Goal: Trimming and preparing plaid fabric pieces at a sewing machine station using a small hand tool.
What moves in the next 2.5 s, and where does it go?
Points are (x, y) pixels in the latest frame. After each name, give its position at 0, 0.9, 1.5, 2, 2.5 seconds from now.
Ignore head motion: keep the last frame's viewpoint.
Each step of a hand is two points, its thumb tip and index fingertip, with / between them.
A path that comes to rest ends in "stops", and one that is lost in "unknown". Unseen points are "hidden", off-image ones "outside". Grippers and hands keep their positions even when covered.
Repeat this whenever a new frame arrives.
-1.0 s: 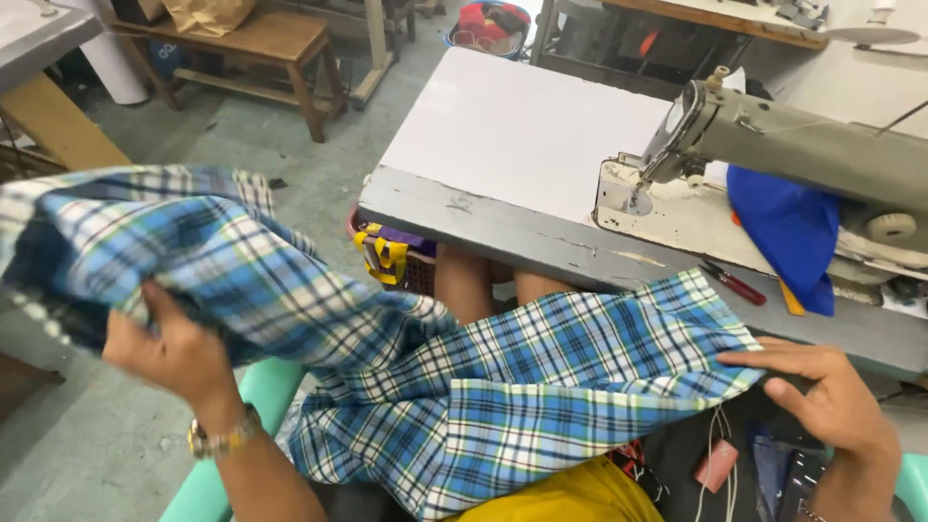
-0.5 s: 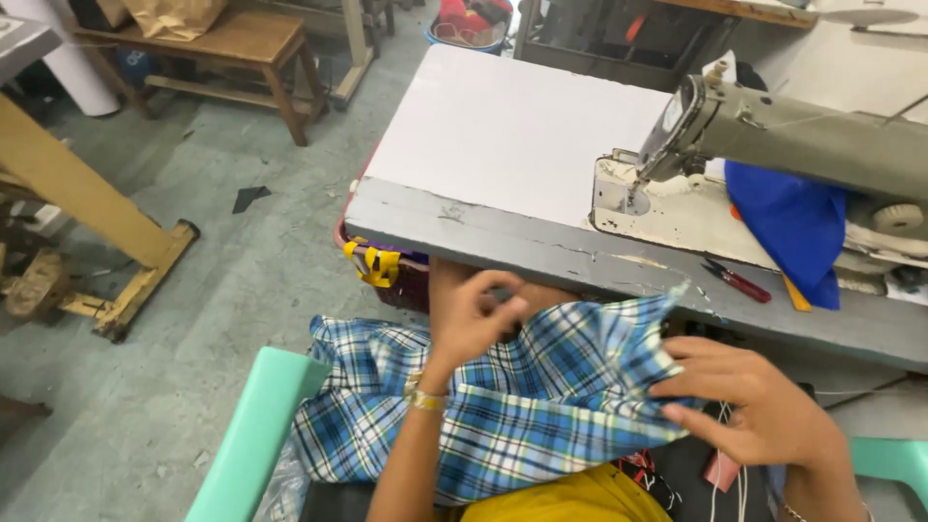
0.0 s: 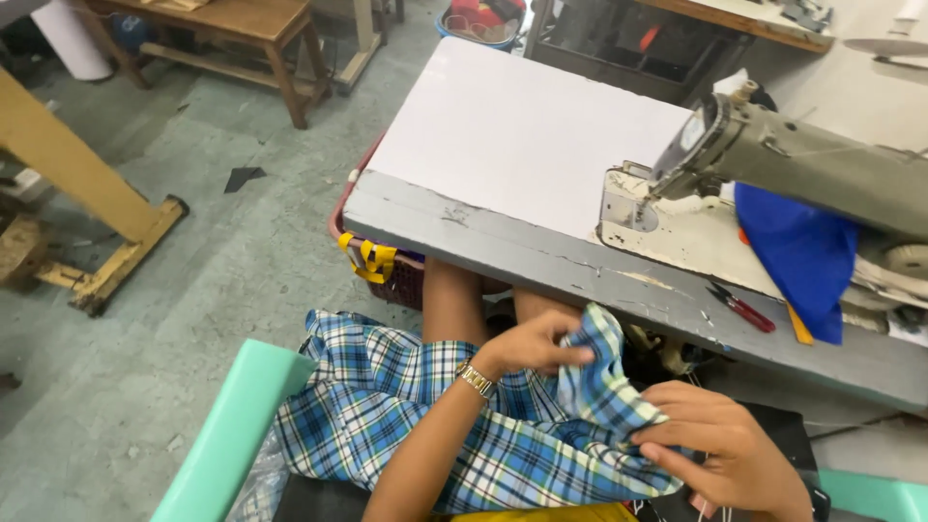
blue plaid fabric garment: (471, 418) (467, 362) (394, 325) (407, 303) (530, 224)
left hand: (589, 355)/(599, 356) (415, 351)/(370, 310) (183, 149)/(187, 187) (334, 147)/(328, 160) (655, 108)/(655, 77)
right hand: (640, 445)/(634, 442) (563, 347)/(547, 347) (547, 379)/(559, 398) (512, 296)/(524, 310) (599, 387)/(599, 384)

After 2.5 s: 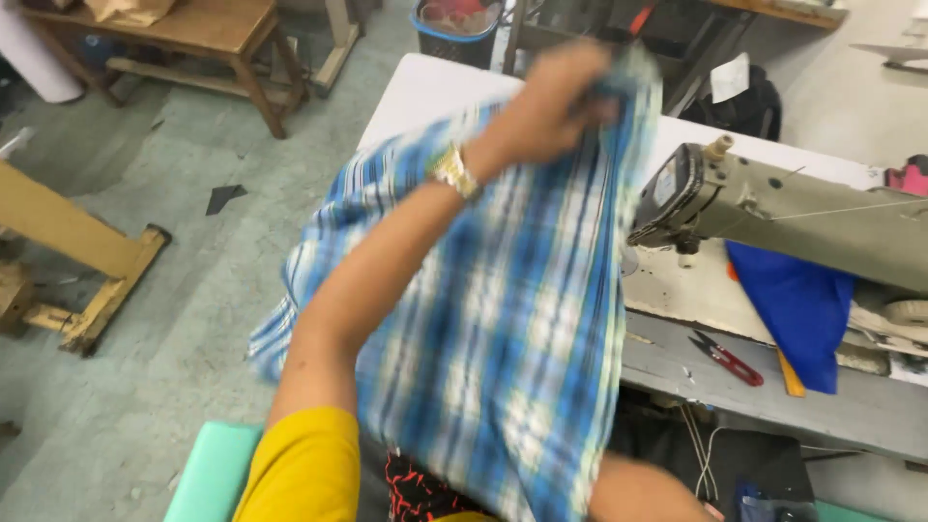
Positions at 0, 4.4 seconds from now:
blue plaid fabric garment: (478, 304) (502, 446)
left hand: (617, 154)/(613, 123) outside

